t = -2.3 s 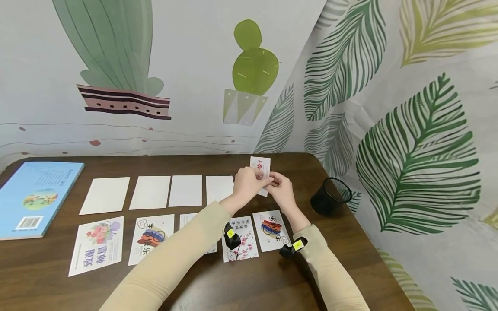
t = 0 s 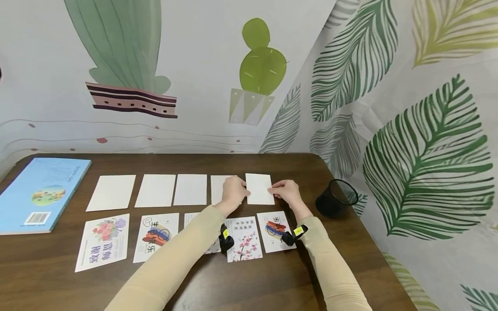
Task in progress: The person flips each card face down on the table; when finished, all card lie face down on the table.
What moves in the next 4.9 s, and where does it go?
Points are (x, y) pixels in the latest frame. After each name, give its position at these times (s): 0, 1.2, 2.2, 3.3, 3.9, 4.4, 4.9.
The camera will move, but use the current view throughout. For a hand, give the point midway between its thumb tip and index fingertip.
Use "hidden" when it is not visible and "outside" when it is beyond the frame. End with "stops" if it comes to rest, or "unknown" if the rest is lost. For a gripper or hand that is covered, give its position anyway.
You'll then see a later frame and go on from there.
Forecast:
floral card with purple lettering: (103, 241) (103, 241) (101, 241) (98, 241) (95, 241) (95, 232) (92, 232)
left hand: (249, 189) (195, 197) (91, 227) (91, 233) (93, 228) (106, 220) (101, 219)
right hand: (271, 189) (219, 197) (121, 240) (116, 236) (110, 241) (107, 228) (94, 230)

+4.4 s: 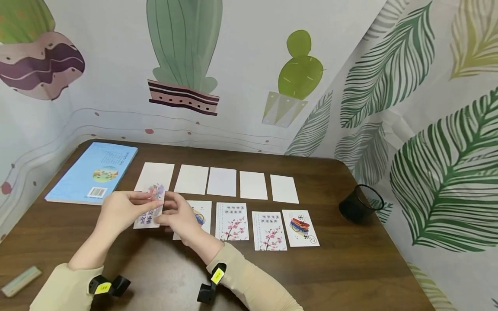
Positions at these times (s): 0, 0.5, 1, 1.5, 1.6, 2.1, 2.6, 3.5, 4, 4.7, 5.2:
left hand: (156, 199) (153, 197) (133, 194) (128, 200) (128, 202) (128, 212) (129, 216) (127, 216) (162, 209) (195, 216) (196, 216)
right hand: (156, 207) (148, 206) (159, 207) (160, 212) (160, 213) (160, 217) (160, 219) (166, 217) (203, 204) (212, 210) (213, 209)

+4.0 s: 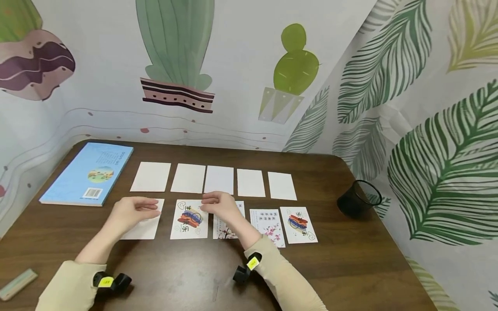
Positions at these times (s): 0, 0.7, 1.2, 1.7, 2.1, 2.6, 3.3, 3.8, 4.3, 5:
card with red and blue cake drawing: (190, 219) (190, 219) (190, 219) (190, 216) (189, 215) (196, 200) (193, 196) (185, 199) (186, 205) (184, 215)
left hand: (158, 209) (192, 215) (193, 215) (191, 214) (192, 211) (198, 192) (196, 187) (177, 186) (173, 198) (169, 209)
right hand: (200, 203) (209, 209) (210, 208) (205, 212) (202, 213) (207, 200) (192, 197) (203, 197) (204, 202) (202, 209)

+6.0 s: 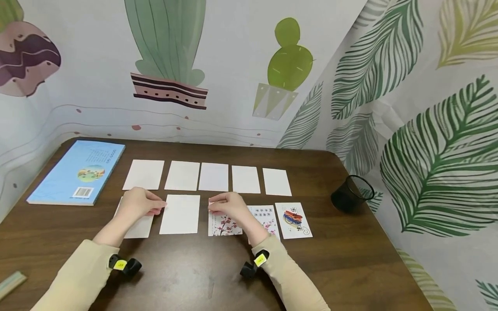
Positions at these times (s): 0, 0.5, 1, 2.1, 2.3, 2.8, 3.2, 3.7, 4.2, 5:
pink blossom card: (224, 219) (224, 219) (224, 219) (227, 214) (227, 213) (228, 207) (227, 198) (224, 192) (225, 195) (223, 207)
left hand: (164, 205) (205, 203) (221, 213) (221, 214) (221, 214) (226, 203) (230, 190) (229, 185) (220, 186) (210, 202)
right hand: (209, 205) (239, 200) (242, 204) (234, 207) (231, 210) (235, 202) (234, 192) (225, 190) (228, 193) (238, 202)

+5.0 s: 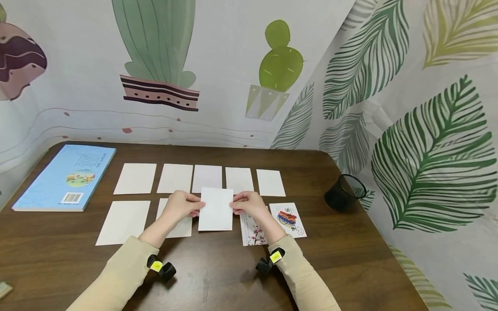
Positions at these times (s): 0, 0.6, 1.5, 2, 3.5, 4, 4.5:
pink blossom card: (254, 227) (254, 227) (254, 227) (254, 227) (258, 224) (259, 221) (260, 217)
left hand: (204, 204) (200, 210) (199, 212) (204, 205) (253, 223) stops
right hand: (232, 203) (229, 208) (228, 209) (236, 205) (271, 206) (265, 213) (262, 217)

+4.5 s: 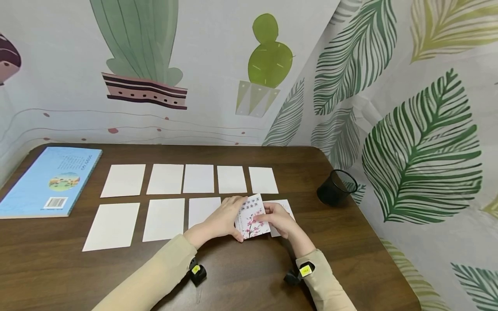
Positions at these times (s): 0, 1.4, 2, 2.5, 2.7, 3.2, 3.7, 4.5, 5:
pink blossom card: (252, 216) (243, 199) (245, 204) (244, 212) (243, 214) (242, 215) stops
left hand: (246, 218) (249, 192) (236, 198) (233, 208) (232, 210) (228, 212) (226, 211) (259, 207) (272, 217)
right hand: (254, 215) (242, 198) (258, 200) (257, 206) (256, 206) (255, 207) (254, 209) (285, 200) (291, 208)

